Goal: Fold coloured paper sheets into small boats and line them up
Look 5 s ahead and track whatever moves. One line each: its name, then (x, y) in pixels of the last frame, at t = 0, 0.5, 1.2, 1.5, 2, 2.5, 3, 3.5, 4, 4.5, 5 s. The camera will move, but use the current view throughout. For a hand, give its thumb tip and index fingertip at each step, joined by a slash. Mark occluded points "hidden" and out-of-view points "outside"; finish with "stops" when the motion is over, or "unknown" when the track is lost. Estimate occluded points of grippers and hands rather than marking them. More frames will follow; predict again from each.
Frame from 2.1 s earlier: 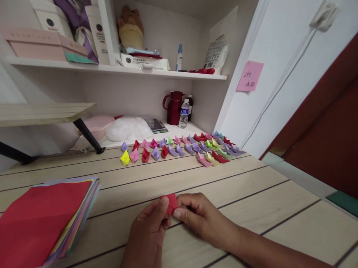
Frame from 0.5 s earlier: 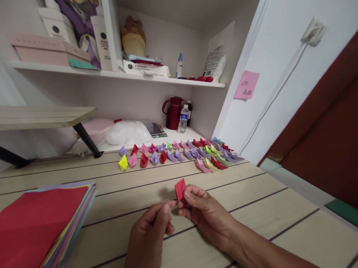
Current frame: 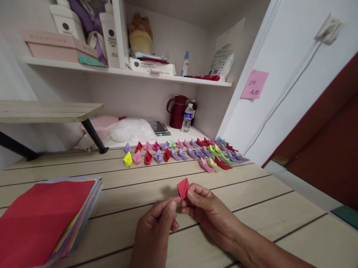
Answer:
red folded paper boat: (183, 188) (178, 200) (174, 204) (180, 202) (184, 201) (185, 206) (180, 207) (182, 210) (172, 195) (175, 202) (173, 203)
left hand: (176, 201)/(178, 202) (167, 196)/(172, 217) (174, 196)/(173, 214) (177, 203)/(179, 213) (180, 206)/(176, 208) (182, 202)/(179, 202) (176, 205)/(173, 206) (180, 207)/(181, 222) (171, 199)/(170, 203) (174, 201)/(172, 202) (165, 191)/(161, 193)
right hand: (187, 193)/(189, 198) (182, 203)/(183, 210) (178, 211)/(177, 185) (180, 226)/(174, 188) (185, 201)/(185, 206) (184, 199)/(189, 217) (177, 222)/(179, 218) (181, 227)/(177, 233) (178, 198)/(175, 189) (183, 208)/(177, 187) (178, 202)/(175, 203)

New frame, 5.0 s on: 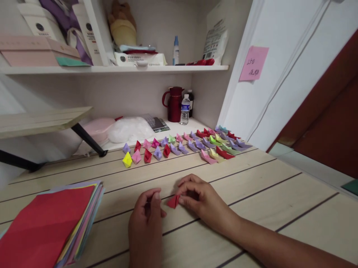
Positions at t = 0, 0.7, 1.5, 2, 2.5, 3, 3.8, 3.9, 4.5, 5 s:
red folded paper boat: (173, 201) (170, 203) (183, 184) (180, 192) (176, 200) (177, 197) (178, 196) (180, 195) (180, 196) (187, 195)
left hand: (163, 191)/(160, 192) (161, 195)/(164, 198) (174, 204)/(179, 202) (175, 202)/(180, 202) (171, 196)/(179, 211) (169, 197)/(170, 225) (177, 202)/(168, 234) (177, 201)/(167, 235) (177, 200)/(172, 230) (186, 202)/(181, 203)
right hand: (179, 199)/(176, 200) (172, 203)/(171, 204) (185, 187)/(188, 184) (182, 193)/(184, 191) (179, 197)/(177, 201) (178, 211)/(174, 182) (187, 205)/(176, 179) (186, 203)/(176, 179) (191, 206)/(176, 196) (190, 204)/(176, 193)

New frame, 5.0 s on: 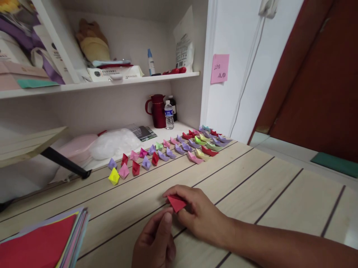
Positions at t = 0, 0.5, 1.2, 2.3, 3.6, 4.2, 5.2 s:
red folded paper boat: (176, 203) (177, 214) (161, 208) (166, 214) (168, 211) (170, 212) (162, 206)
left hand: (174, 211)/(173, 212) (182, 216)/(176, 216) (160, 208)/(151, 240) (156, 203)/(161, 203) (170, 214)/(186, 220) (165, 214)/(193, 221) (159, 213)/(162, 223)
right hand: (181, 212)/(165, 204) (179, 224)/(170, 218) (174, 220)/(160, 189) (170, 201)/(171, 200) (171, 202)/(173, 208) (174, 202)/(175, 209) (175, 194)/(170, 183)

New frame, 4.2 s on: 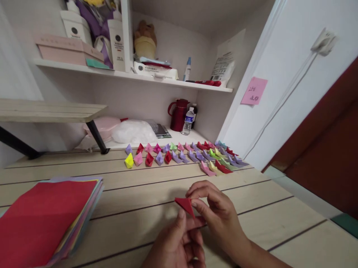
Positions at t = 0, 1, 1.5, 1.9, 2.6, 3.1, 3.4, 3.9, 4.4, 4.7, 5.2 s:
red folded paper boat: (186, 205) (177, 198) (186, 201) (188, 203) (192, 204) (187, 204) (185, 203) (185, 204) (184, 204) (184, 205) (182, 201)
left hand: (183, 206)/(204, 222) (176, 203)/(172, 214) unknown
right hand: (192, 199)/(192, 205) (191, 192)/(188, 180) (188, 212)/(181, 194) (194, 208)/(184, 191) (196, 216)/(182, 190) (196, 208)/(182, 189) (193, 210)/(183, 191) (188, 210)/(179, 201) (188, 216)/(180, 192) (190, 215)/(179, 192) (190, 206)/(186, 184)

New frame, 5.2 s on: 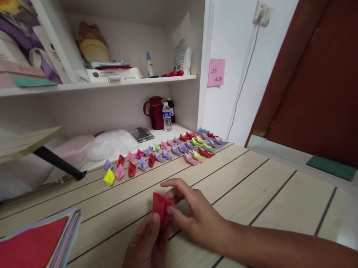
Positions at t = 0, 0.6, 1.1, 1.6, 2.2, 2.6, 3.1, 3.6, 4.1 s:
red folded paper boat: (162, 208) (160, 206) (160, 209) (164, 204) (164, 210) (162, 211) (165, 221) (167, 222) (170, 223)
left hand: (163, 214)/(160, 208) (162, 212)/(159, 208) (167, 216)/(159, 214) (171, 216)/(161, 208) (166, 215)/(156, 205) (166, 218)/(164, 209) (162, 229)/(167, 215) (163, 231)/(162, 226) (162, 234)/(167, 233)
right hand: (170, 211)/(162, 189) (170, 210)/(158, 202) (168, 205)/(160, 207) (177, 198)/(170, 207) (174, 204)/(168, 209) (171, 206)/(165, 210) (168, 211)/(170, 219) (169, 213)/(171, 221) (173, 216)/(174, 222)

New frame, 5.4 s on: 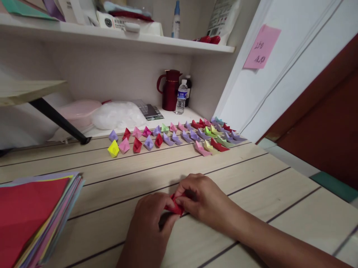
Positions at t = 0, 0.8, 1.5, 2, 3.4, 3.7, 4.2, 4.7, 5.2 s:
red folded paper boat: (175, 206) (174, 204) (174, 198) (175, 197) (174, 198) (173, 202) (176, 202) (173, 216) (171, 218)
left hand: (170, 214)/(176, 212) (170, 210)/(170, 217) (171, 203)/(167, 213) (166, 205)/(168, 212) (169, 200)/(163, 187) (169, 205)/(171, 205) (169, 205)/(172, 212) (166, 213)/(166, 226) (163, 214)/(148, 238)
right hand: (184, 199)/(179, 205) (183, 202)/(179, 208) (174, 208)/(177, 204) (173, 209)/(171, 197) (174, 205)/(182, 211) (173, 209)/(183, 215) (172, 207)/(176, 208) (175, 210)/(183, 212) (174, 216)/(179, 202)

